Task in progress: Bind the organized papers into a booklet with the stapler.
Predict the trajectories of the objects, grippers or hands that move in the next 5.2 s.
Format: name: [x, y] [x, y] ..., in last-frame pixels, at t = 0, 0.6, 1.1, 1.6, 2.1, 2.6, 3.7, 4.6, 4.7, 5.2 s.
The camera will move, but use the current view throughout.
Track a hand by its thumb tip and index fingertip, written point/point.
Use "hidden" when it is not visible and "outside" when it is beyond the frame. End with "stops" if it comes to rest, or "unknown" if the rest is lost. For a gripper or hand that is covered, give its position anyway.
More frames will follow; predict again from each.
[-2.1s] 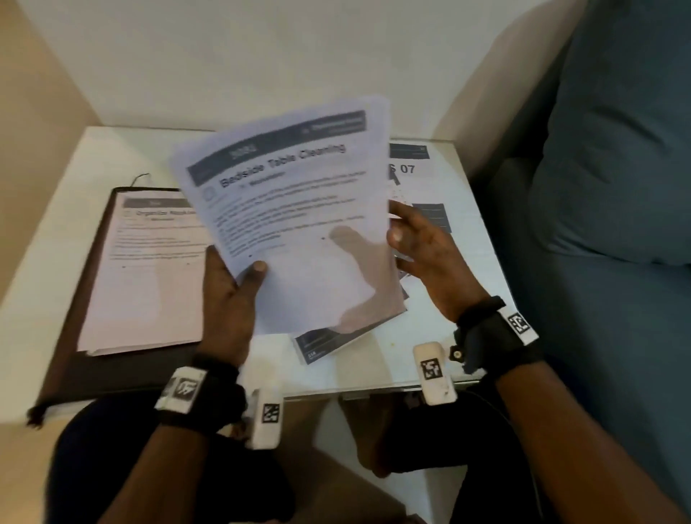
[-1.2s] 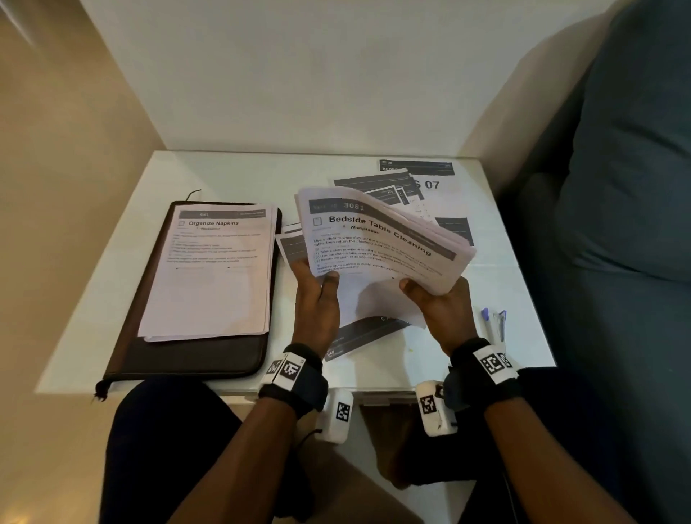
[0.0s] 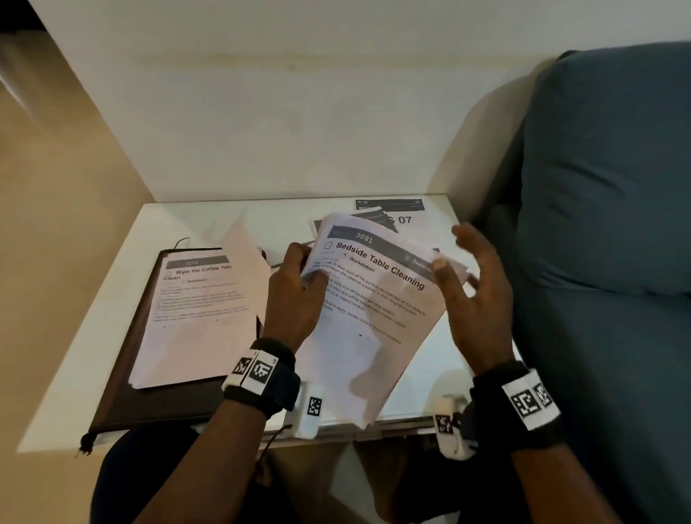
Bedside Table Cleaning booklet: [362, 313] [366, 337] [347, 354] [321, 365] [311, 367] [313, 366] [343, 358] [262, 305] [236, 298] [210, 306]
blue and silver stapler: hidden hidden hidden [431, 312] [393, 296] [390, 300] [454, 323] [458, 337] stops
left hand: [320, 268]/[316, 262] [337, 289]/[338, 280] [348, 290]/[349, 298] [336, 296]/[339, 305] [338, 300]/[338, 309] [344, 303]/[342, 310] [347, 293]/[346, 302] [204, 292]/[213, 282] [183, 310]/[188, 303] [160, 323]/[148, 314]
right hand: [434, 265]/[449, 238] [372, 258]/[364, 254] [460, 328]/[479, 324] [430, 301]/[431, 307] [384, 303]/[376, 292] [376, 304]/[378, 302] [453, 320]/[465, 324] [316, 318]/[308, 298] [282, 306]/[275, 289] [253, 309]/[259, 298]

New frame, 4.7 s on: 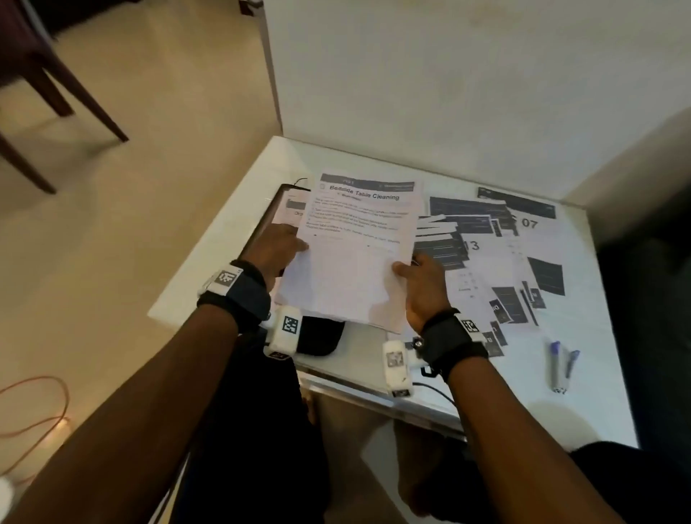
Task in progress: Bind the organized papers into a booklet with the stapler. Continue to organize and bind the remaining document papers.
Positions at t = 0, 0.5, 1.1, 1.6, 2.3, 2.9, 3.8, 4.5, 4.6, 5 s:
Bedside Table Cleaning booklet: [351, 248] [308, 242] [306, 266] stops
WS 15 sheet: [462, 294] [462, 294] [431, 306] [493, 318] [499, 268] [488, 350] [617, 393] [498, 345] [470, 345] [382, 306]
WS 13 sheet: [483, 259] [483, 259] [483, 259] [483, 259] [507, 246] [505, 307] hidden hidden hidden hidden
WS 11 sheet: [462, 206] [462, 206] [462, 206] [462, 206] [475, 210] [481, 249] hidden hidden hidden [484, 251]
WS 07 sheet: [529, 238] [529, 238] [529, 238] [529, 238] [518, 208] [510, 244] [515, 251] stops
left hand: [304, 244]/[308, 239] [272, 250]/[263, 238] [359, 263]/[354, 251] [414, 324]/[402, 290] [448, 298]/[424, 265] [414, 348]/[403, 312] [507, 287]/[514, 271] [381, 273]/[393, 270] [375, 280]/[386, 275] [321, 281]/[326, 274]
right hand: [393, 271]/[389, 252] [353, 264]/[360, 256] [411, 294]/[425, 283] [510, 323]/[530, 315] [511, 282]/[534, 267] [478, 343]/[501, 339] [530, 292]/[518, 280] [494, 313]/[491, 298] [482, 313]/[479, 299] [488, 326]/[497, 329]

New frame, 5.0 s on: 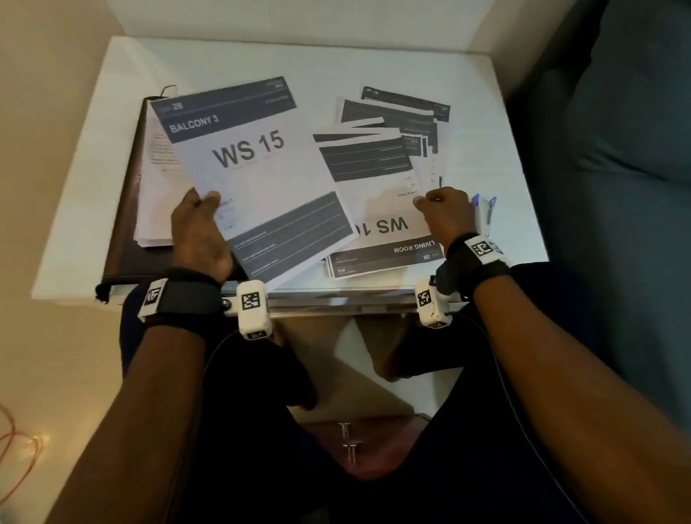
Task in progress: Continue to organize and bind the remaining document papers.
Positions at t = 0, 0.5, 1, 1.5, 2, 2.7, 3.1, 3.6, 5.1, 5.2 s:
WS 15 sheet: [259, 178] [274, 190] [302, 199] [305, 196] [313, 209] [304, 184] [300, 184] [299, 199] [314, 188] [334, 196]
WS 16 sheet: [376, 203] [385, 202] [414, 175] [385, 148] [318, 222] [427, 132] [396, 160] [349, 126] hidden hidden
WS 17 sheet: hidden hidden [378, 232] [378, 232] [378, 232] [378, 232] [378, 232] [378, 232] [444, 156] [426, 108]
left hand: [222, 197]/[226, 188] [235, 199]/[240, 192] [252, 206]/[264, 196] [252, 204]/[265, 195] [264, 201]/[267, 183] [255, 199]/[261, 187] [254, 199]/[259, 191] [260, 210]/[254, 196] [266, 197]/[263, 173] [276, 188]/[279, 163]
right hand: [411, 195]/[422, 197] [412, 216]/[435, 199] [484, 156]/[470, 143] [386, 53]/[377, 62] [267, 178]/[252, 126] [486, 128]/[479, 137] [436, 147]/[424, 143] [406, 175]/[404, 188] [489, 142]/[484, 135] [490, 83]/[483, 70]

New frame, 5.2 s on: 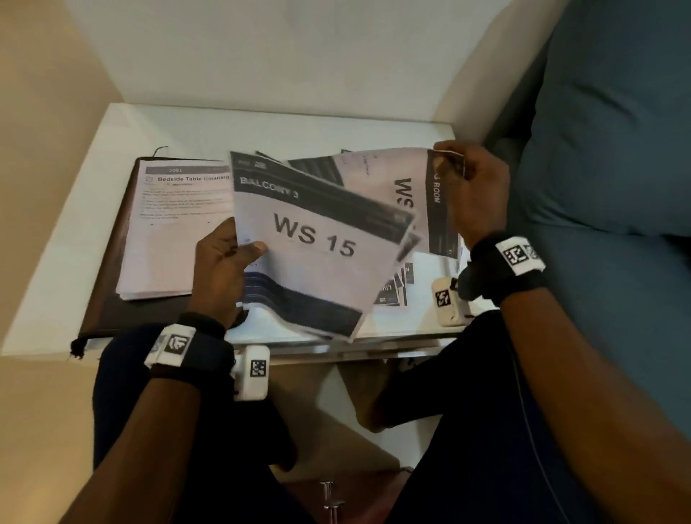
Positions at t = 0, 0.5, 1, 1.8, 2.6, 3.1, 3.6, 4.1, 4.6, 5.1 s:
WS 15 sheet: [313, 251] [353, 226] [263, 203] [263, 244] [299, 239] [261, 219] [260, 213] [259, 217] [304, 251] [330, 226]
WS 17 sheet: [383, 194] [392, 180] [348, 267] hidden hidden hidden hidden hidden hidden hidden
WS 18 sheet: [389, 290] [389, 290] [389, 290] [372, 246] [360, 213] hidden hidden hidden hidden hidden
WS 19 sheet: hidden hidden hidden hidden [386, 250] [386, 250] [363, 237] [405, 225] [478, 188] [468, 144]
left hand: [259, 244]/[263, 222] [299, 210]/[316, 189] [211, 206]/[189, 179] [226, 255]/[225, 243] [294, 208]/[291, 194] [196, 196]/[188, 188] [205, 211]/[200, 195] [212, 212]/[205, 197] [257, 221]/[264, 199] [284, 199]/[279, 173]
right hand: [444, 159]/[438, 149] [371, 149]/[358, 140] [408, 216]/[411, 227] [416, 263]/[413, 261] [359, 172]/[343, 165] [397, 201]/[394, 214] [365, 282]/[392, 265] [431, 232]/[428, 225] [427, 168]/[414, 166] [370, 171]/[348, 163]

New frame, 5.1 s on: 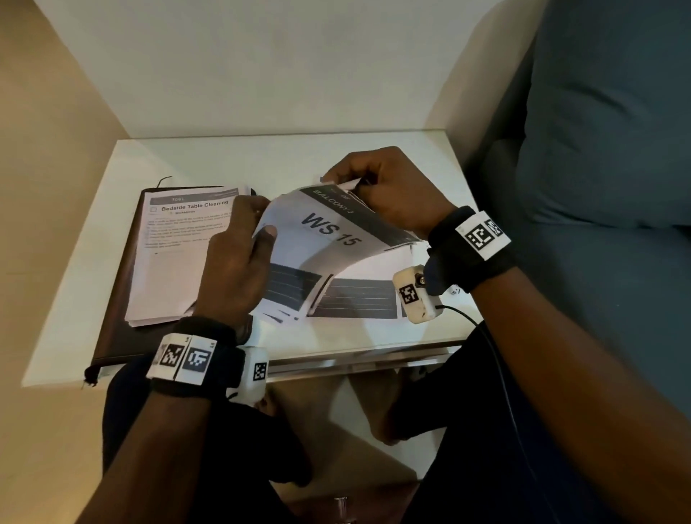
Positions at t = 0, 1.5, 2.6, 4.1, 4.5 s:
WS 15 sheet: [318, 246] [183, 240] [198, 251] [273, 269] [200, 247]
WS 13 sheet: [362, 276] [371, 248] [278, 267] [254, 273] [246, 290]
left hand: [271, 225]/[265, 200] [161, 247]/[149, 236] [213, 276]/[221, 264] [225, 295]/[214, 265] [193, 296]/[184, 272]
right hand: [353, 191]/[331, 184] [427, 270]/[420, 269] [340, 290]/[337, 288] [328, 319]/[321, 315] [375, 286]/[404, 277]

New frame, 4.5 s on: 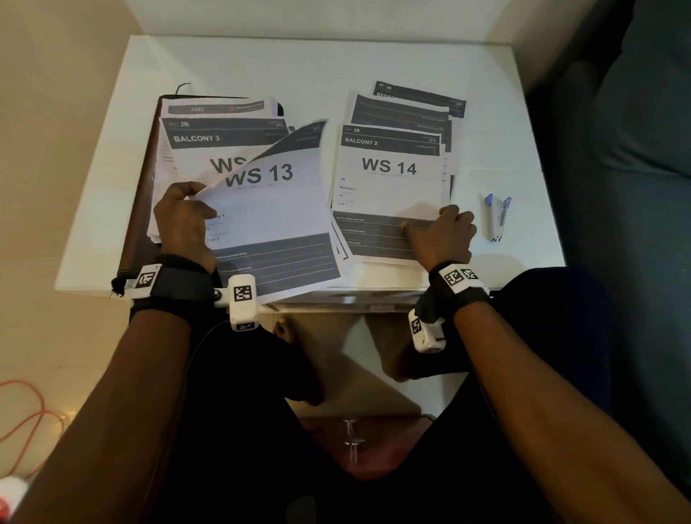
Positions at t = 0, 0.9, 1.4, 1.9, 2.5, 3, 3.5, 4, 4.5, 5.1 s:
WS 15 sheet: [221, 162] [294, 201] [278, 176] [262, 150] hidden hidden hidden hidden hidden hidden
WS 13 sheet: [270, 216] [298, 250] [289, 245] [281, 239] [305, 225] [302, 225] [298, 220] [302, 219] [304, 220] [293, 222]
WS 14 sheet: [387, 192] [436, 118] [329, 179] [301, 213] [296, 145] hidden hidden hidden hidden hidden
WS 11 sheet: [397, 115] [397, 115] [397, 115] [397, 115] [397, 115] [397, 115] [406, 158] [382, 154] [399, 112] [400, 253]
left hand: [215, 216]/[205, 189] [229, 214]/[237, 212] unknown
right hand: [408, 224]/[441, 218] [499, 170]/[500, 158] [398, 219]/[395, 207] [369, 244]/[365, 238] [371, 246]/[363, 238] [419, 212]/[451, 207] [446, 222]/[453, 212] [483, 149]/[482, 146] [523, 29]/[495, 20] [460, 186]/[447, 182]

